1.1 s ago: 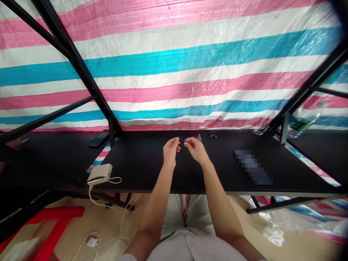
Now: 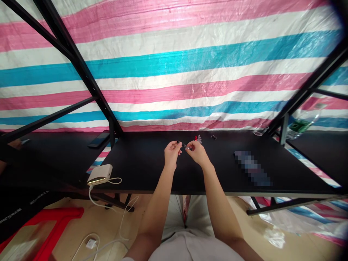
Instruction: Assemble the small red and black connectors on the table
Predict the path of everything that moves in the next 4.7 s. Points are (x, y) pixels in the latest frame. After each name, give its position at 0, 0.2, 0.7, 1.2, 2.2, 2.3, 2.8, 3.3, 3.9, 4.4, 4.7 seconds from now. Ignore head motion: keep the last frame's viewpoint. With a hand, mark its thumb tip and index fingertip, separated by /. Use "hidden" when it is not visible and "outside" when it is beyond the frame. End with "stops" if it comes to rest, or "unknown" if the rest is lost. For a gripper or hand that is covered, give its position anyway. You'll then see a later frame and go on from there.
small black connector: (179, 143) (179, 143) (189, 147) (196, 146) (196, 145) (196, 146) (194, 146) (188, 141) stops
clear connector sleeve: (185, 146) (187, 147) (203, 148) (202, 147) (201, 147) (201, 147) (203, 148) (197, 144) (193, 143) (192, 146) (190, 147)
left hand: (182, 143)/(180, 143) (181, 144)/(179, 143) (191, 149)/(189, 147) (197, 149)/(196, 147) (196, 149)/(195, 144) (197, 149)/(197, 143) (193, 148)/(195, 146) (188, 142)/(188, 140) (188, 142)/(187, 140) (192, 143)/(191, 140) (190, 143)/(189, 140)
right hand: (187, 150)/(187, 148) (190, 152)/(190, 150) (202, 153)/(202, 153) (201, 150)/(201, 150) (200, 150)/(202, 150) (200, 150)/(202, 150) (203, 152)/(203, 152) (196, 149)/(198, 150) (194, 148)/(195, 149) stops

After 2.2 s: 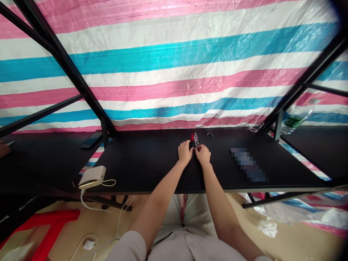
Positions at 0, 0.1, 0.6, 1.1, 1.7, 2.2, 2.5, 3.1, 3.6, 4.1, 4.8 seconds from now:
small black connector: (192, 144) (192, 145) (190, 145) (183, 140) (182, 141) (184, 142) (183, 143) (185, 143) (172, 143) (167, 145) (164, 144)
clear connector sleeve: (197, 146) (197, 146) (199, 147) (193, 143) (188, 143) (188, 145) (186, 146) (187, 145) hidden hidden hidden
left hand: (192, 148)/(191, 143) (193, 148)/(193, 141) (189, 147)/(190, 145) (183, 142)/(183, 140) (183, 141)/(182, 139) (187, 142)/(186, 139) (185, 142)/(184, 139) (187, 145)/(186, 142) (176, 143)/(175, 142) (170, 146)/(169, 144) (166, 146)/(165, 146)
right hand: (196, 149)/(198, 148) (196, 149)/(198, 148) (199, 150)/(199, 151) (192, 148)/(193, 149) (189, 148)/(191, 148) (188, 147)/(190, 147) (187, 148)/(188, 148) (186, 148)/(188, 149) (197, 153)/(197, 154) (203, 156)/(202, 156) (199, 148)/(198, 148)

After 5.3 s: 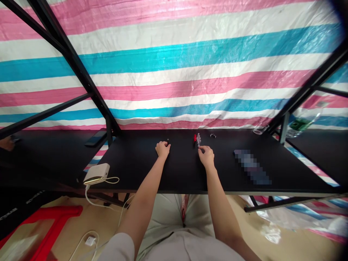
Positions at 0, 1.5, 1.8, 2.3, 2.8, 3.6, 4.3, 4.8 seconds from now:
small black connector: (194, 144) (189, 146) (183, 146) (180, 142) (179, 143) (185, 147) (180, 146) (178, 145)
clear connector sleeve: (199, 145) (198, 146) (198, 147) (194, 143) (190, 144) (195, 143) (183, 148) hidden
left hand: (169, 145)/(168, 145) (190, 147)/(190, 146) (183, 147)/(182, 146) (179, 144)/(177, 143) (180, 144)/(178, 143) (185, 144)/(185, 145) (178, 146)/(178, 143) (165, 152)/(164, 150)
right hand: (200, 150)/(199, 148) (196, 151)/(196, 146) (196, 151)/(195, 147) (198, 146)/(198, 146) (195, 145)/(195, 145) (194, 143)/(193, 143) (182, 151)/(184, 150) (177, 149)/(178, 148)

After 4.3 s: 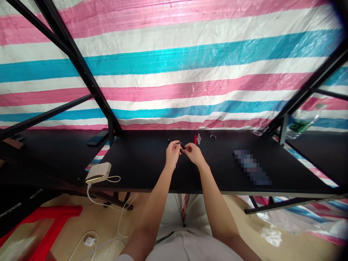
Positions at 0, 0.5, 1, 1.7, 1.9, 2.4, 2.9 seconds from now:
small black connector: (181, 146) (179, 145) (173, 143) stops
clear connector sleeve: (184, 148) hidden hidden (173, 143) stops
smartphone: (252, 167) (252, 167) (252, 167) (252, 167) (252, 167) (250, 166) (242, 165)
left hand: (179, 145)/(179, 142) (166, 151)/(165, 149) (165, 150)/(165, 149) (165, 150)/(165, 148) (165, 150)/(166, 149) (167, 152)/(167, 150) (186, 155)/(187, 153)
right hand: (183, 150)/(185, 150) (178, 149)/(179, 148) (173, 146)/(174, 145) (178, 144)/(179, 142) (202, 148)/(204, 145) (246, 175)/(271, 172) (240, 173)/(257, 169)

